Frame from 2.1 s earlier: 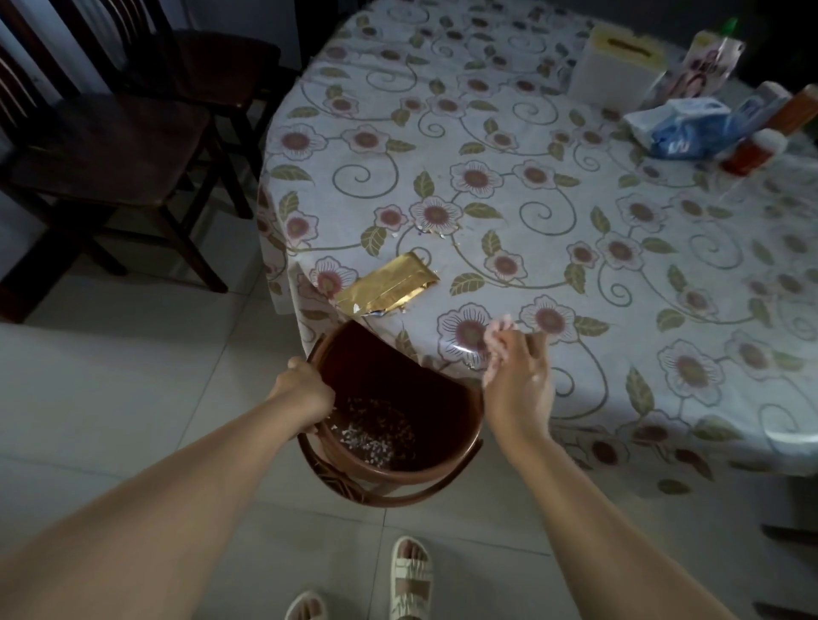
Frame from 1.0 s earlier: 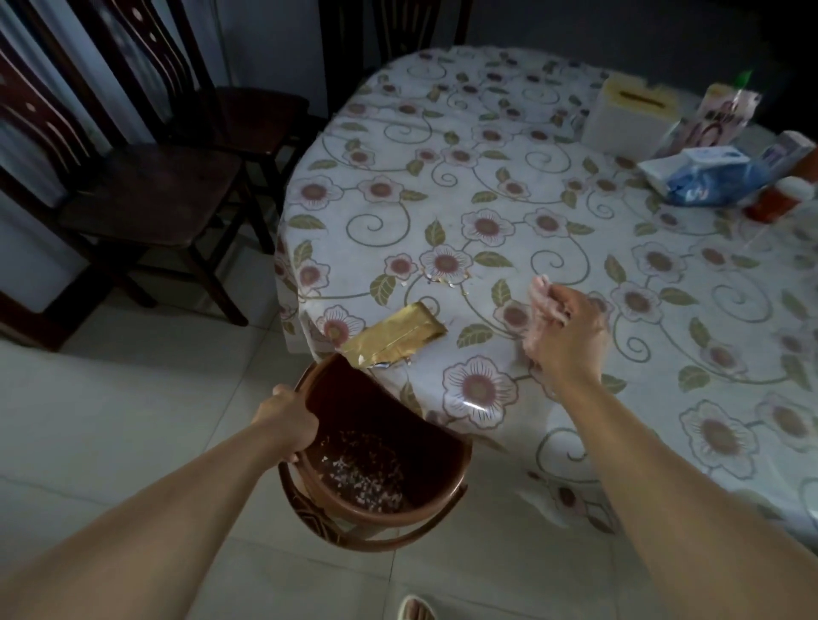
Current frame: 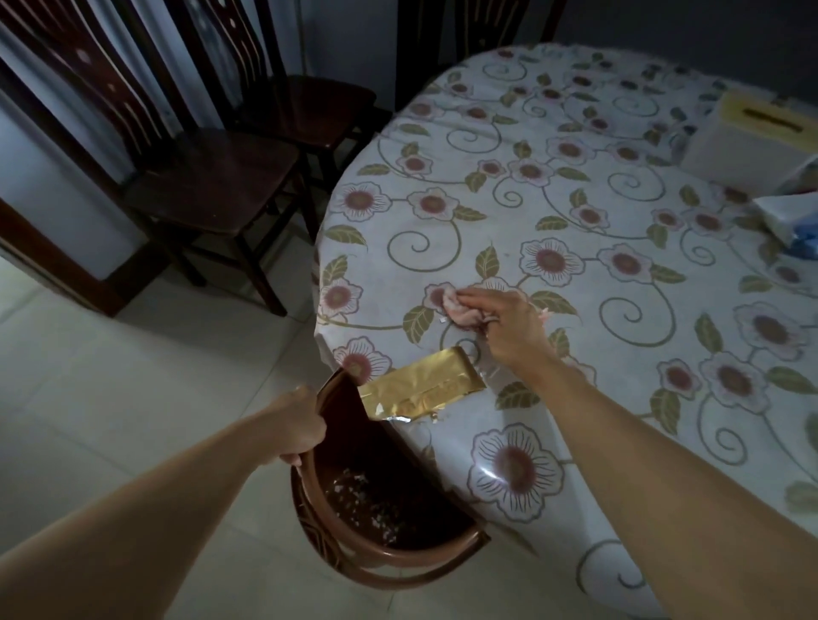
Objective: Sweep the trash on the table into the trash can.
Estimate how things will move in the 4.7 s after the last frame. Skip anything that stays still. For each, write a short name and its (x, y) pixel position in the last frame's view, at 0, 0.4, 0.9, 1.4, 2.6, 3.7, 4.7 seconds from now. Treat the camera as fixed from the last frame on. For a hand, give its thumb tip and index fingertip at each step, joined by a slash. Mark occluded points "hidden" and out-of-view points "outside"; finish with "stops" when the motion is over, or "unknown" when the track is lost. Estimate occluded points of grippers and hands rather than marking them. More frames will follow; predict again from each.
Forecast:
brown plastic bucket: (381, 492) (385, 487) (356, 493) (363, 467) (362, 464) (365, 462) (290, 460)
pink cloth: (463, 311) (410, 378) (366, 425) (343, 485) (552, 303) (392, 301) (272, 437)
gold foil wrapper: (421, 385) (382, 421) (360, 451) (338, 475) stops
left hand: (313, 426)/(316, 411) (304, 432)/(309, 421) (297, 437)/(294, 419) (283, 441)/(285, 417) (292, 403)/(294, 385) (300, 396)/(305, 383) (187, 413)/(197, 399)
right hand: (490, 321)/(460, 295) (442, 391)/(404, 365) (386, 446)/(362, 417) (359, 492)/(357, 478) (549, 337)/(556, 301) (416, 303)/(379, 277) (288, 435)/(267, 407)

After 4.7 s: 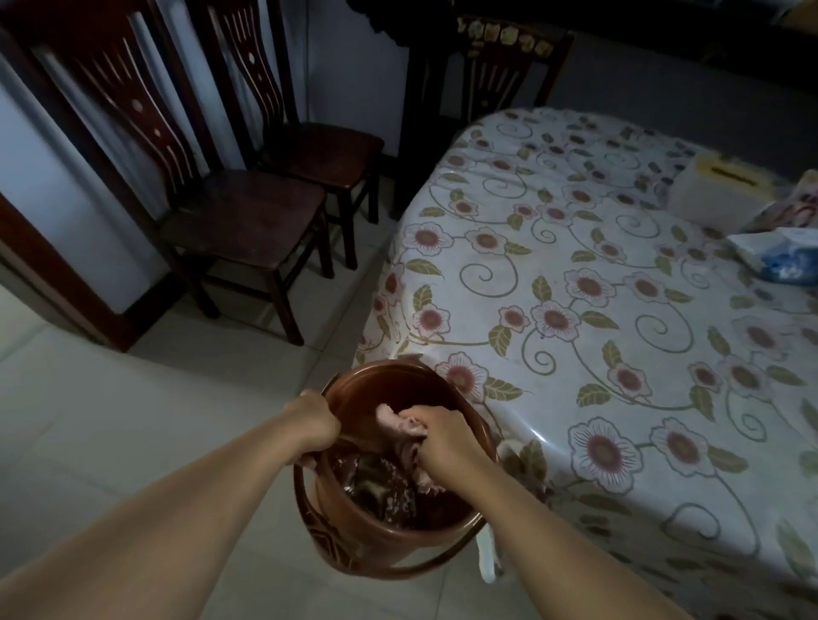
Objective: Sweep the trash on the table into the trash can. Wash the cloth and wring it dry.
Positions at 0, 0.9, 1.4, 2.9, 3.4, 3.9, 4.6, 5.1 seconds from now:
brown plastic bucket: (394, 467) (386, 399) (380, 422) (351, 541) stops
pink cloth: (406, 438) (437, 274) (366, 404) (362, 552) (350, 545) (364, 522) (347, 542) (353, 528)
left hand: (324, 424)/(321, 413) (326, 360)/(326, 351) (312, 395)/(306, 382) (302, 554)/(294, 553) (301, 565)/(293, 557) (309, 541)/(311, 536) (297, 533)/(301, 536) (313, 519)/(322, 471)
right hand: (424, 435)/(396, 414) (446, 286)/(435, 256) (369, 406)/(364, 407) (362, 534)/(365, 549) (349, 535)/(355, 538) (352, 537)/(362, 533) (358, 535)/(357, 534) (390, 496)/(365, 503)

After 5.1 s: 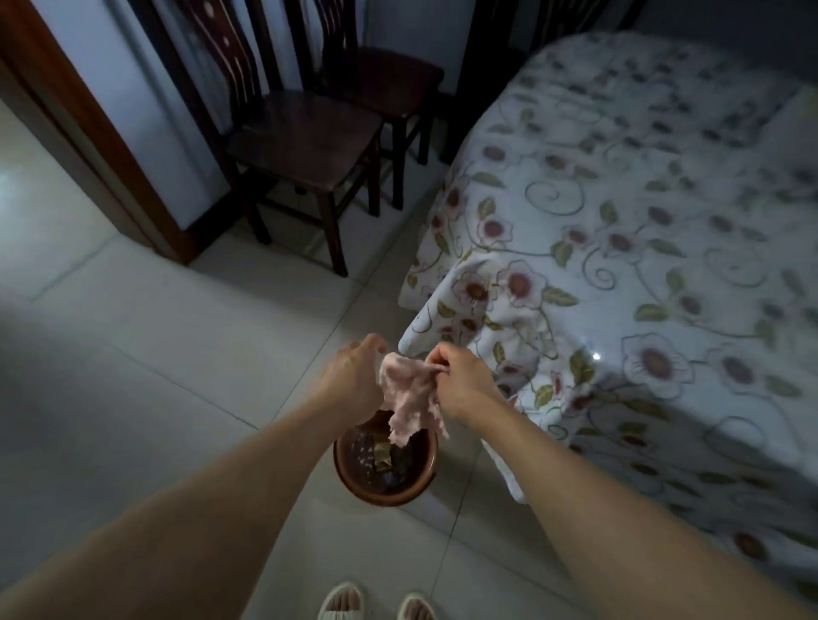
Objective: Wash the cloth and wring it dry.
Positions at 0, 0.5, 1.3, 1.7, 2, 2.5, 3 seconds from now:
pink cloth: (410, 395) (504, 292) (813, 199) outside outside outside outside
left hand: (376, 384)/(384, 348) (529, 274)/(518, 248) (775, 145)/(790, 99) outside outside outside outside
right hand: (447, 373)/(424, 374) (529, 268)/(526, 256) outside outside outside outside outside

